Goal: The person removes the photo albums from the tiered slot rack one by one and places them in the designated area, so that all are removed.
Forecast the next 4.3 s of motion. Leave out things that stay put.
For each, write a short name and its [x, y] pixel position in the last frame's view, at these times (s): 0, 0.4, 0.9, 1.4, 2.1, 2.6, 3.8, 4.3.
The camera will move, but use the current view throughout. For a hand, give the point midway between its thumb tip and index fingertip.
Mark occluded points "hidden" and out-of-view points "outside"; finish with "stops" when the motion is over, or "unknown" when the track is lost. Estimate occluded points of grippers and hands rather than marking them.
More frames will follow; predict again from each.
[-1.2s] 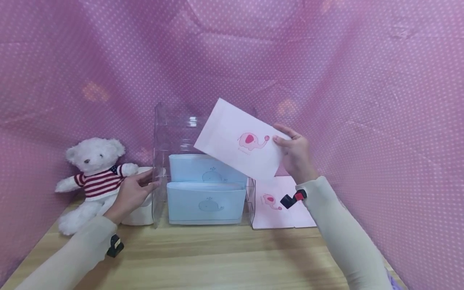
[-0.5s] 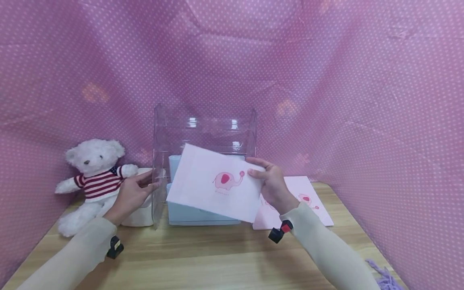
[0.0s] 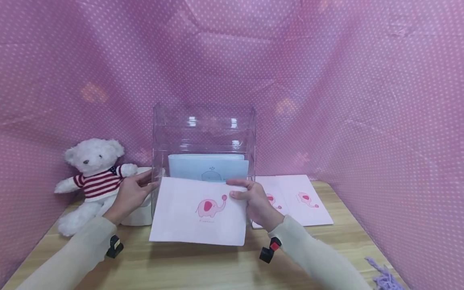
pink elephant photo album: [200, 211] [189, 230] [180, 246] [172, 252] [168, 257] [165, 260] stops
right hand: [224, 188] [211, 203] [201, 216] [195, 221] [190, 229] stops

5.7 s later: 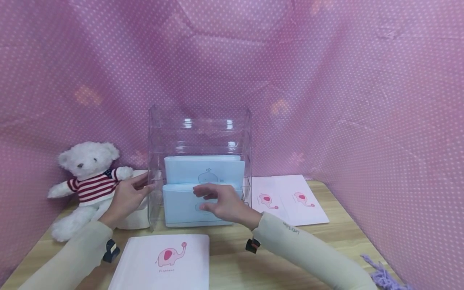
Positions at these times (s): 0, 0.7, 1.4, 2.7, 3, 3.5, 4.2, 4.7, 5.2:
right hand: [194, 199] [214, 159] [226, 148] [226, 158] [222, 162] [219, 162] [219, 162] [219, 161] [224, 155]

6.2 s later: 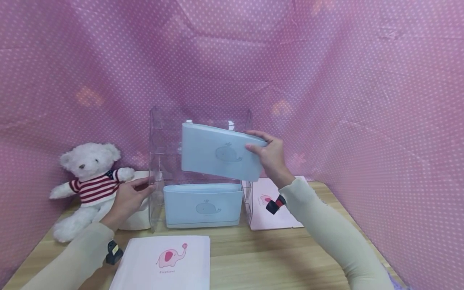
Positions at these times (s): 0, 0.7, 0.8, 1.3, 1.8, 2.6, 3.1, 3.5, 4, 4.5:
blue whale photo album: [222, 151] [237, 149] [239, 149] [248, 157] [250, 179] [251, 215] [251, 232] [252, 240] [253, 250] [253, 252]
right hand: [243, 139] [260, 137] [262, 137] [272, 143] [274, 163] [272, 194] [270, 207] [270, 212] [269, 218] [268, 220]

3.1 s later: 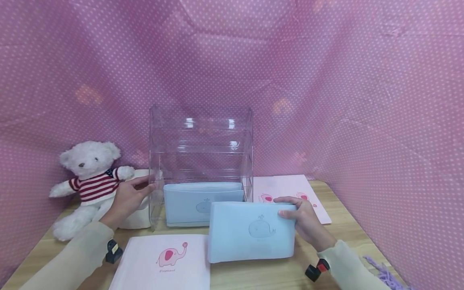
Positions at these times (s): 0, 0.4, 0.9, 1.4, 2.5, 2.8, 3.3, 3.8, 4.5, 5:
blue whale photo album: [252, 231] [253, 239] [254, 249] [254, 251] [256, 255] [255, 256] [252, 257] stops
right hand: [271, 206] [271, 211] [270, 217] [268, 219] [267, 225] [266, 229] [263, 230] [263, 232] [263, 230] [266, 226]

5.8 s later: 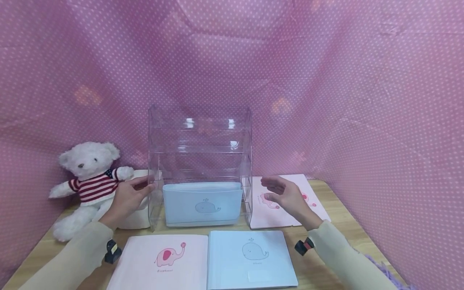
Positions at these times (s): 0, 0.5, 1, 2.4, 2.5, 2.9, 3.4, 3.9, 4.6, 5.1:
blue whale photo album: [202, 205] [202, 205] [202, 205] [200, 205] [200, 204] [200, 203] [200, 203] [202, 201] [203, 193] [210, 187]
right hand: [259, 187] [244, 178] [230, 180] [214, 190] [215, 190] [215, 188] [214, 186] [216, 184] [220, 176] [227, 170]

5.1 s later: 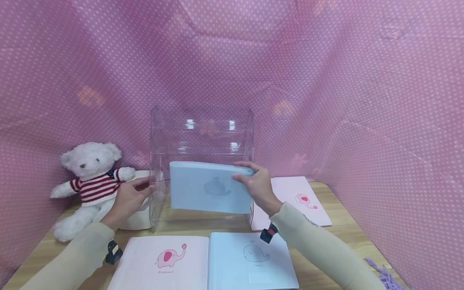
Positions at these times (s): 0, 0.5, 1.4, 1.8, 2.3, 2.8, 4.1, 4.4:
blue whale photo album: [212, 188] [223, 180] [253, 173] [268, 172] [287, 178] [304, 188] [326, 237] [329, 247]
right hand: [230, 171] [244, 163] [277, 158] [293, 157] [312, 161] [328, 171] [338, 209] [337, 215]

